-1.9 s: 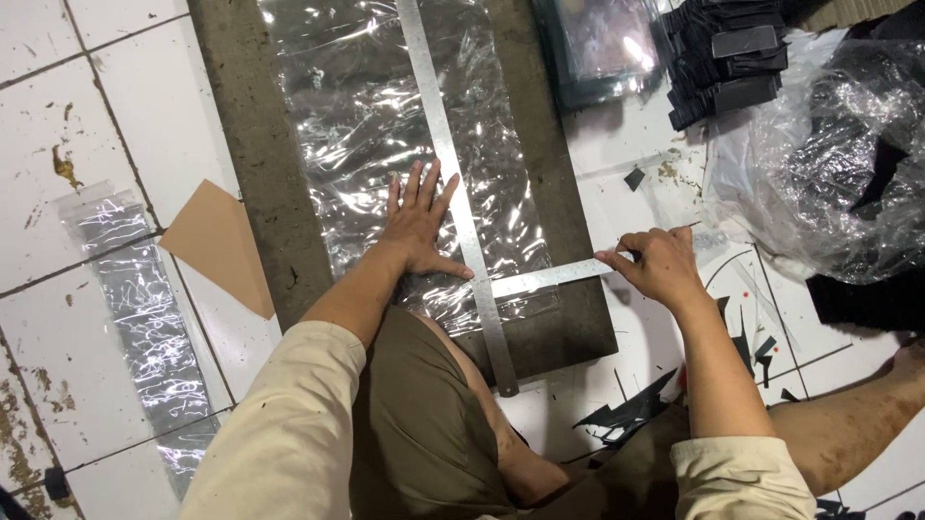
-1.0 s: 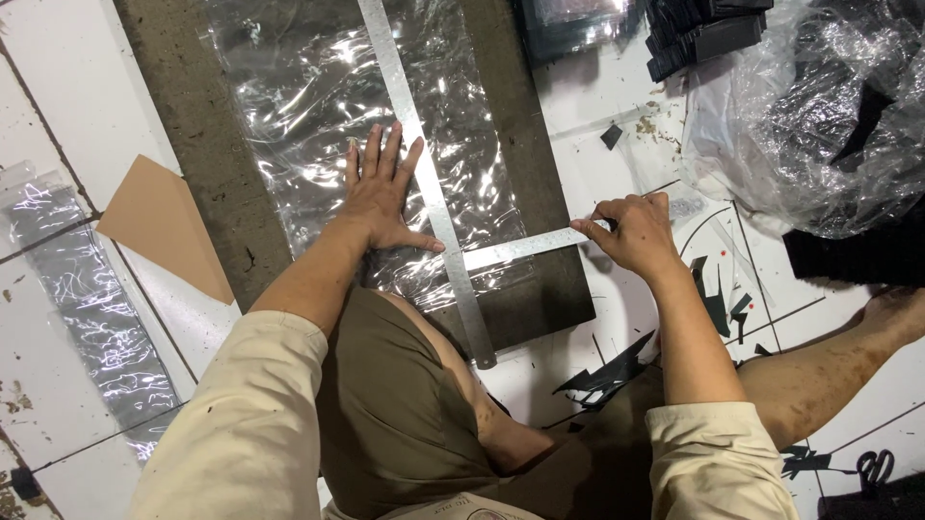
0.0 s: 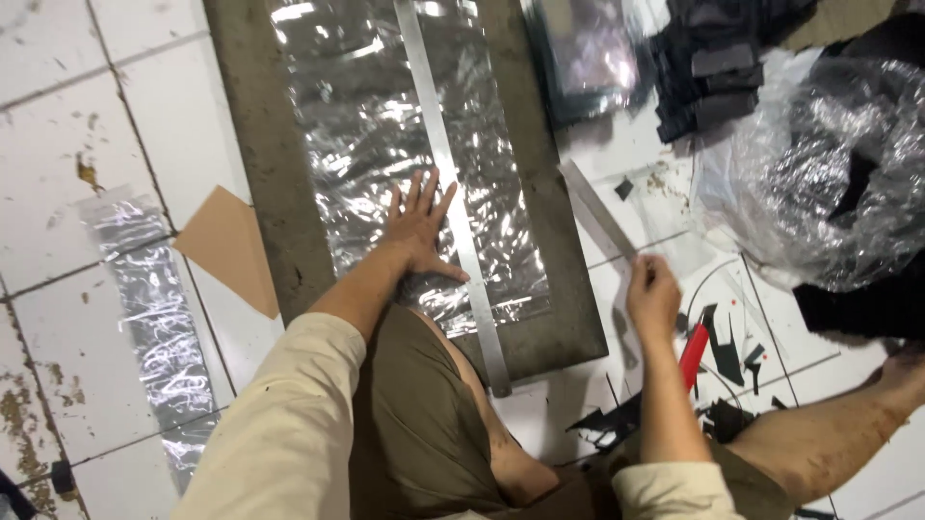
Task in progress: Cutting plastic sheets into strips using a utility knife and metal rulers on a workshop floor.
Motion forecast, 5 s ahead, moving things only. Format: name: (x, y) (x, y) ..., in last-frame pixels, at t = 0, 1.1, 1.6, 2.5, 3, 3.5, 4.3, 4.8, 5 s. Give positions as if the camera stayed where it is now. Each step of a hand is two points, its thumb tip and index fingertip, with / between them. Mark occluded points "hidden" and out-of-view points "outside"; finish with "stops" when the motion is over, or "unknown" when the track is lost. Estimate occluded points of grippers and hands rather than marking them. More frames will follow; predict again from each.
short steel ruler: (614, 235) (616, 282) stops
red utility knife: (695, 351) (687, 356) (481, 140) (464, 168) (477, 227) (499, 329) (512, 381) (523, 403) (538, 382)
left hand: (470, 280)/(455, 183) (467, 254)/(449, 153) (465, 249)/(442, 148) (446, 234)/(444, 146) (466, 250)/(444, 151) stops
right hand: (637, 262)/(636, 264) (713, 338)/(698, 339) (484, 156)/(480, 114) (473, 181)/(470, 155) (480, 247)/(475, 207) (502, 355)/(504, 307) (523, 422)/(520, 369) (536, 449)/(526, 396) (538, 366)/(547, 411)

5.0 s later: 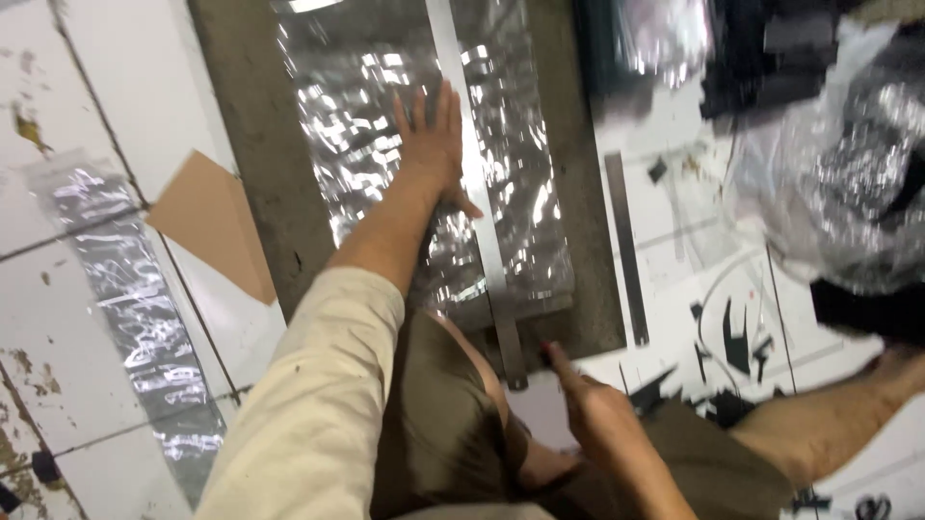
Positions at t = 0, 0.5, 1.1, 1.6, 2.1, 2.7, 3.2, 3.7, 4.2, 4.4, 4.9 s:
red utility knife: (555, 361) (487, 71) (480, 123) (495, 197) (517, 299) (552, 345) (481, 59) (478, 105) (483, 142) (492, 179) (519, 316)
left hand: (472, 217)/(450, 94) (484, 219)/(452, 102) (479, 220)/(451, 96) (474, 218)/(454, 91) (473, 218)/(453, 91) (472, 214)/(452, 88) (482, 223)/(454, 101) (444, 188)/(456, 89) (442, 181)/(456, 89) (473, 212)/(456, 95) (475, 216)/(453, 95)
right hand: (559, 350)/(558, 384) (492, 93)/(485, 47) (490, 146)/(480, 100) (502, 214)/(498, 160) (516, 331)/(520, 279) (568, 378)/(555, 327) (486, 79)/(483, 40) (485, 132)/(480, 87) (489, 166)/(486, 124) (496, 207)/(491, 157) (524, 354)/(526, 297)

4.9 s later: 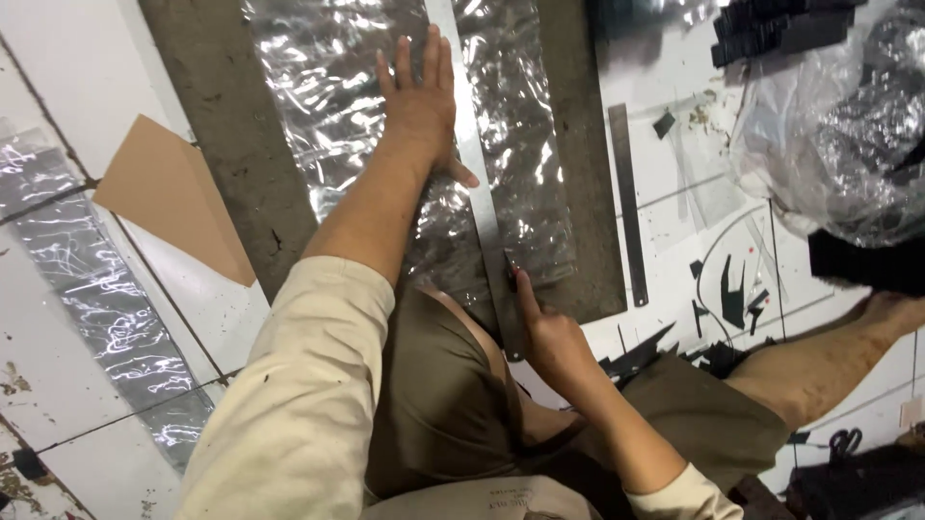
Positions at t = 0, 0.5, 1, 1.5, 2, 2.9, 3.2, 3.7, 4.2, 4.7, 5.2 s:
red utility knife: (517, 289) (532, 329) (474, 31) (470, 77) (500, 214) (521, 148) (463, 44) (467, 108) (507, 275) (538, 331) (468, 42)
left hand: (468, 185)/(439, 45) (462, 177)/(432, 28) (437, 168)/(444, 42) (429, 163)/(439, 42) (466, 186)/(439, 43) (467, 192)/(433, 49) (432, 164)/(431, 44) (418, 152)/(431, 36) (459, 181)/(431, 29) (451, 187)/(429, 36) (440, 175)/(432, 41)
right hand: (524, 327)/(525, 270) (546, 366)/(532, 313) (480, 62)/(471, 5) (483, 103)/(474, 54) (511, 248)/(506, 190) (519, 177)/(515, 115) (474, 72)/(465, 21) (475, 137)/(470, 85) (512, 305)/(514, 250) (561, 371)/(540, 314) (476, 72)/(467, 14)

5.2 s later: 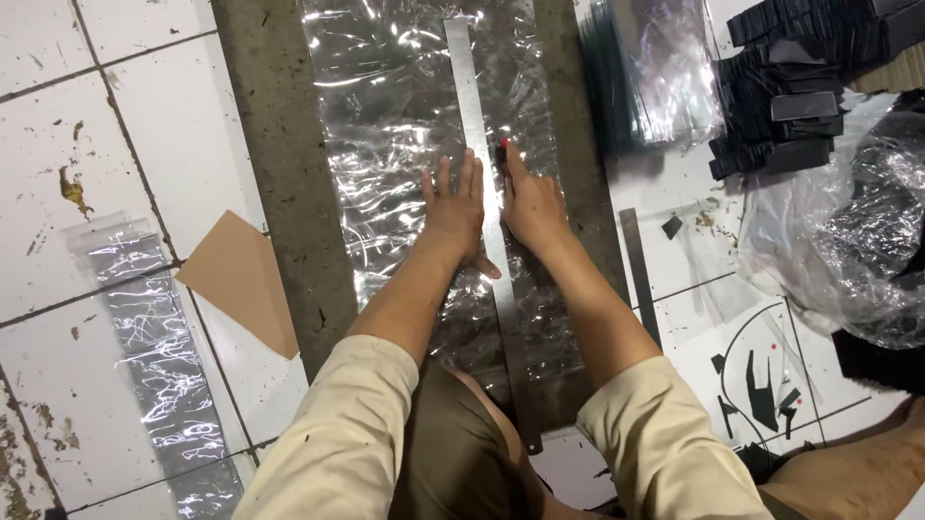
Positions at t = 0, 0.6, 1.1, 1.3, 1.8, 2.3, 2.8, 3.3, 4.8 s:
long steel ruler: (493, 238) (493, 238) (493, 238) (493, 238) (507, 212) (583, 205) (512, 204) (463, 163) (502, 210)
red utility knife: (506, 163) (506, 228) (545, 415) (547, 422) (550, 394) (633, 467) (580, 418) (526, 379) (681, 330)
wide clear plastic sheet: (439, 169) (439, 169) (439, 169) (439, 169) (439, 169) (459, 166) (499, 349) (471, 314) (454, 277)
left hand: (478, 265)/(476, 162) (488, 276)/(472, 159) (488, 273)/(471, 148) (486, 273)/(470, 151) (463, 257)/(438, 171) (430, 280)/(412, 201) (430, 399)/(457, 384) (407, 393)/(422, 358) (518, 279)/(524, 215)
right hand: (512, 185)/(505, 143) (519, 253)/(513, 204) (555, 460)/(550, 401) (562, 460)/(552, 406) (521, 390)/(545, 377) (594, 429)/(612, 426) (536, 375)/(558, 370) (503, 351)/(523, 346) (656, 328)/(677, 323)

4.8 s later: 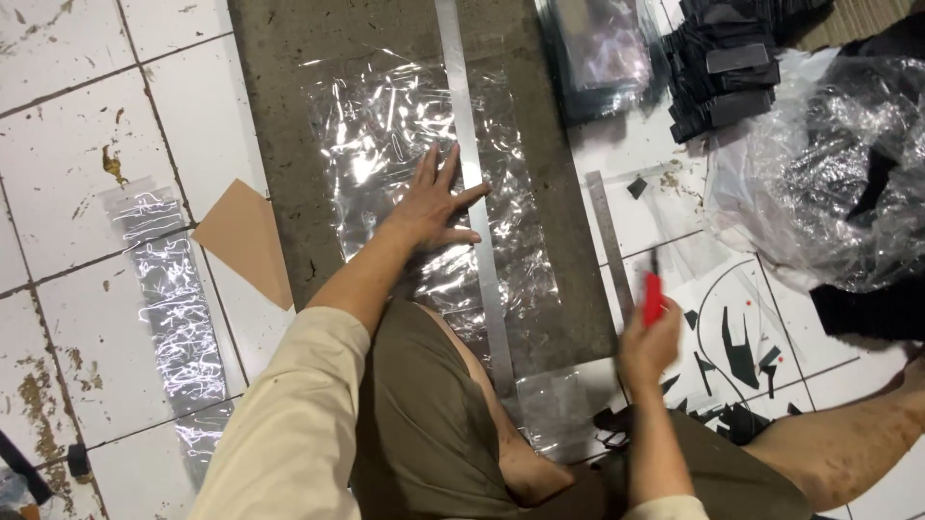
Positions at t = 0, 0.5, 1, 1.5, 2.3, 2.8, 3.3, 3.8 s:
long steel ruler: (473, 188) (453, 186) (454, 186) (456, 195) (456, 195) (450, 174) stops
short steel ruler: (616, 260) (616, 260) (616, 260) (615, 268) (588, 162) (571, 154) stops
red utility knife: (652, 296) (689, 331) stops
left hand: (484, 243)/(489, 187) (464, 243)/(467, 171) (465, 231)/(447, 135) (465, 233)/(443, 132) (463, 235)/(442, 130) (461, 232)/(438, 127) (460, 232)/(442, 131) (459, 234)/(443, 134)
right hand: (637, 305)/(659, 300) (603, 296)/(629, 288) (477, 315)/(486, 290) (609, 286)/(635, 274) (591, 156)/(609, 161) (570, 151)/(588, 157) stops

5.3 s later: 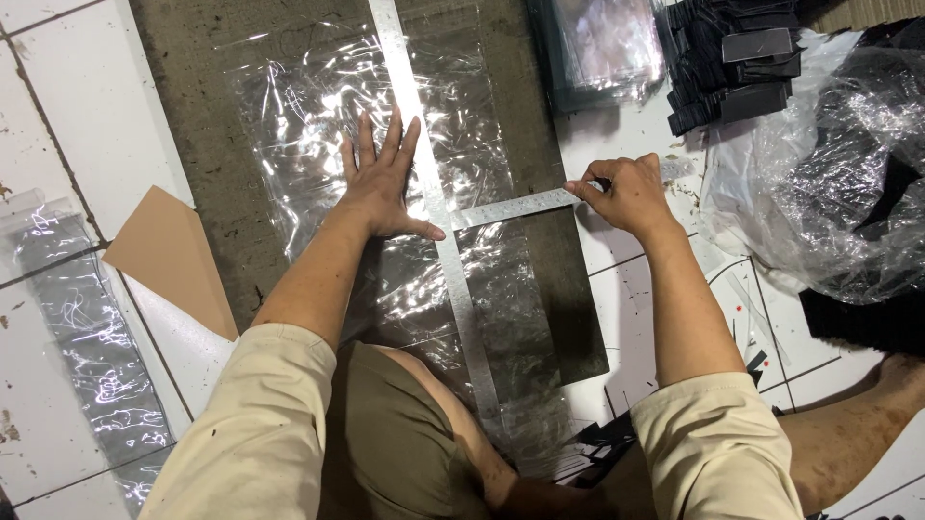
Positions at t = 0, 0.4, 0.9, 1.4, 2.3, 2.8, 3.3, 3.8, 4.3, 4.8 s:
long steel ruler: (429, 181) (430, 182) (437, 208) stops
short steel ruler: (572, 194) (572, 194) (606, 198) (619, 259) stops
red utility knife: (684, 330) (684, 330) (684, 330) (692, 322) (637, 279) (475, 144) (450, 116) (434, 83) (406, 45) (423, 120)
left hand: (446, 240)/(415, 119) (446, 240)/(415, 120) (445, 234)/(413, 116) (432, 192)/(414, 114) (436, 196)/(408, 75) (439, 193)/(401, 78) stops
right hand: (569, 188)/(588, 192) (568, 189)/(587, 193) (628, 222)/(630, 229) (662, 321)/(700, 311) (624, 281)/(637, 254) (479, 167)/(482, 116) (456, 140)/(459, 92) (448, 112)/(441, 62) (428, 78)/(416, 31) (442, 148)/(432, 107)

